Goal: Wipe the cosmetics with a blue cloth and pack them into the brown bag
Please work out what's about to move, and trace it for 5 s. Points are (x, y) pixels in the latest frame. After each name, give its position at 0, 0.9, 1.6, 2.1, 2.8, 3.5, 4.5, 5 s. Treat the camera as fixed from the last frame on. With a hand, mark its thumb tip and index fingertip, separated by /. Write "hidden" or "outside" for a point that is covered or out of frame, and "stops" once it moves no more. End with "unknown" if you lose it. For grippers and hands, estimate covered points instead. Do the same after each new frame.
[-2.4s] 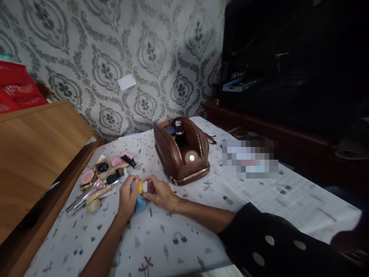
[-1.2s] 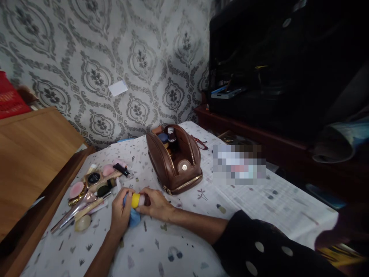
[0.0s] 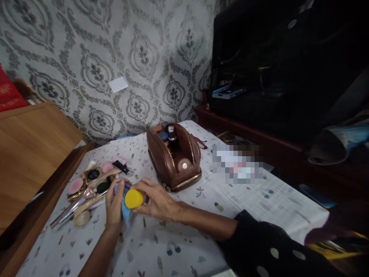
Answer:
blue cloth: (125, 206) hidden (160, 161) (160, 162) (162, 163) (165, 169) (138, 182) (134, 192)
small jar with yellow lid: (135, 199) (175, 133) (171, 157) (172, 157) stops
left hand: (124, 181)/(126, 183) (171, 160)/(177, 158) (166, 178)/(186, 170) (167, 178)/(183, 170) (168, 177)/(183, 171) (164, 175)/(181, 170) (135, 186)/(134, 174) (129, 183)/(129, 181)
right hand: (132, 214)/(129, 192) (169, 139)/(174, 127) (166, 157)/(168, 154) unknown

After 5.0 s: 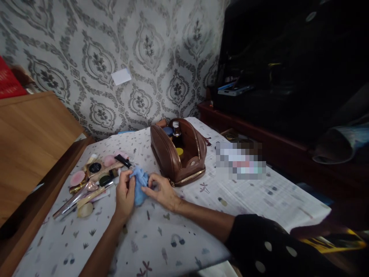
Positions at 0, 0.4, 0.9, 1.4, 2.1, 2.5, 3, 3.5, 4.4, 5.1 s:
blue cloth: (140, 185) (143, 193) (148, 184) (141, 184) (136, 183) (135, 181) (108, 174) (113, 176) (93, 169) (98, 165)
square gold glitter compact: (95, 168) (95, 168) (95, 168) (95, 168) (95, 168) (95, 168) (95, 168) (95, 168) hidden (98, 159)
left hand: (134, 176)/(134, 174) (135, 176)/(135, 170) (151, 184)/(148, 172) (143, 180)/(140, 179) (136, 179)/(134, 176) (134, 180)/(133, 174) (109, 178)/(107, 172) (114, 176)/(113, 170) (92, 166)/(90, 165) (98, 168)/(100, 162)
right hand: (142, 187)/(150, 188) (141, 185)/(152, 191) (147, 176)/(147, 180) (143, 180)/(145, 180) (143, 186)/(144, 183) (139, 188)/(138, 185) (140, 193)/(136, 193) stops

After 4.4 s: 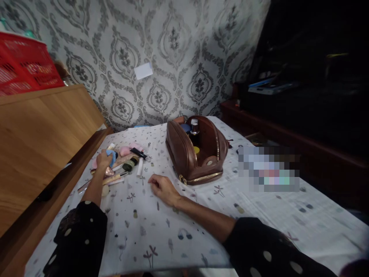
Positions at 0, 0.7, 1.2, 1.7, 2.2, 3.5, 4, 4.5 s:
blue cloth: (111, 156) (117, 153) (147, 182) (135, 170) (141, 167) (140, 174) (154, 174) (144, 173)
square gold glitter compact: hidden (117, 148) (150, 170) (147, 179) (147, 181) (153, 179) (161, 178) (152, 180)
left hand: (111, 154)/(109, 152) (117, 155)/(118, 150) (141, 185)/(149, 179) (139, 168)/(137, 164) (147, 166)/(145, 165) (144, 171)/(145, 166) (158, 173)/(157, 169) (148, 171)/(146, 171)
right hand: (153, 185)/(148, 185) (153, 185)/(147, 185) (155, 171)/(152, 168) (153, 178)/(152, 170) (149, 183)/(149, 173) (149, 183)/(152, 176) (155, 180)/(158, 176) (154, 184)/(151, 174)

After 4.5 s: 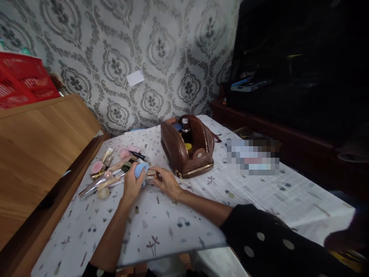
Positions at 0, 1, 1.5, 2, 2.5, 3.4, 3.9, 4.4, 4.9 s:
square gold glitter compact: (150, 177) (150, 173) (152, 171) (152, 172) (153, 172) (154, 175) (154, 174) (156, 170) (152, 172)
right hand: (152, 181)/(148, 172) (153, 176)/(153, 169) (151, 177)/(152, 171) (150, 179)/(150, 174) (150, 177)/(151, 174) (150, 179)/(149, 169) (151, 177)/(149, 171) (153, 171)/(153, 166) (151, 174)/(154, 171)

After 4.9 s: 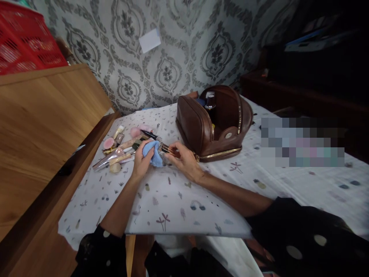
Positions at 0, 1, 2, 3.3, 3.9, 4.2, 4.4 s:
blue cloth: (153, 152) (154, 155) (155, 156) (162, 158) stops
square gold glitter compact: (167, 152) (166, 153) (167, 150) (172, 152) stops
left hand: (155, 147)/(155, 143) (154, 147)/(156, 149) (156, 150)/(159, 150) (162, 155)/(165, 149) (159, 151)/(160, 149) (159, 152)/(161, 152) (160, 155)/(161, 156)

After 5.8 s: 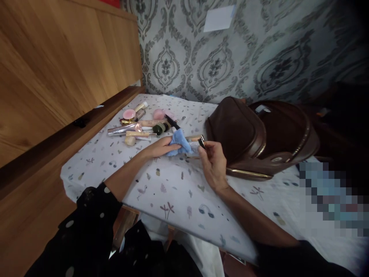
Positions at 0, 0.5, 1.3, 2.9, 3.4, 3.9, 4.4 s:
blue cloth: (179, 142) (179, 144) (182, 146) (179, 144) (184, 148) (193, 162) (186, 152)
square gold glitter compact: (195, 145) (194, 151) (194, 149) (193, 146) (197, 145) (198, 152) (199, 160)
left hand: (182, 146)/(182, 147) (184, 145)/(180, 147) (182, 147)/(183, 147) (176, 148)/(177, 145) (185, 153)/(184, 144) (196, 169)/(188, 156) (192, 147)/(189, 152)
right hand: (200, 147)/(202, 145) (190, 152)/(194, 144) (200, 145)/(196, 142) (203, 144)/(198, 139) (207, 143)/(200, 135) unknown

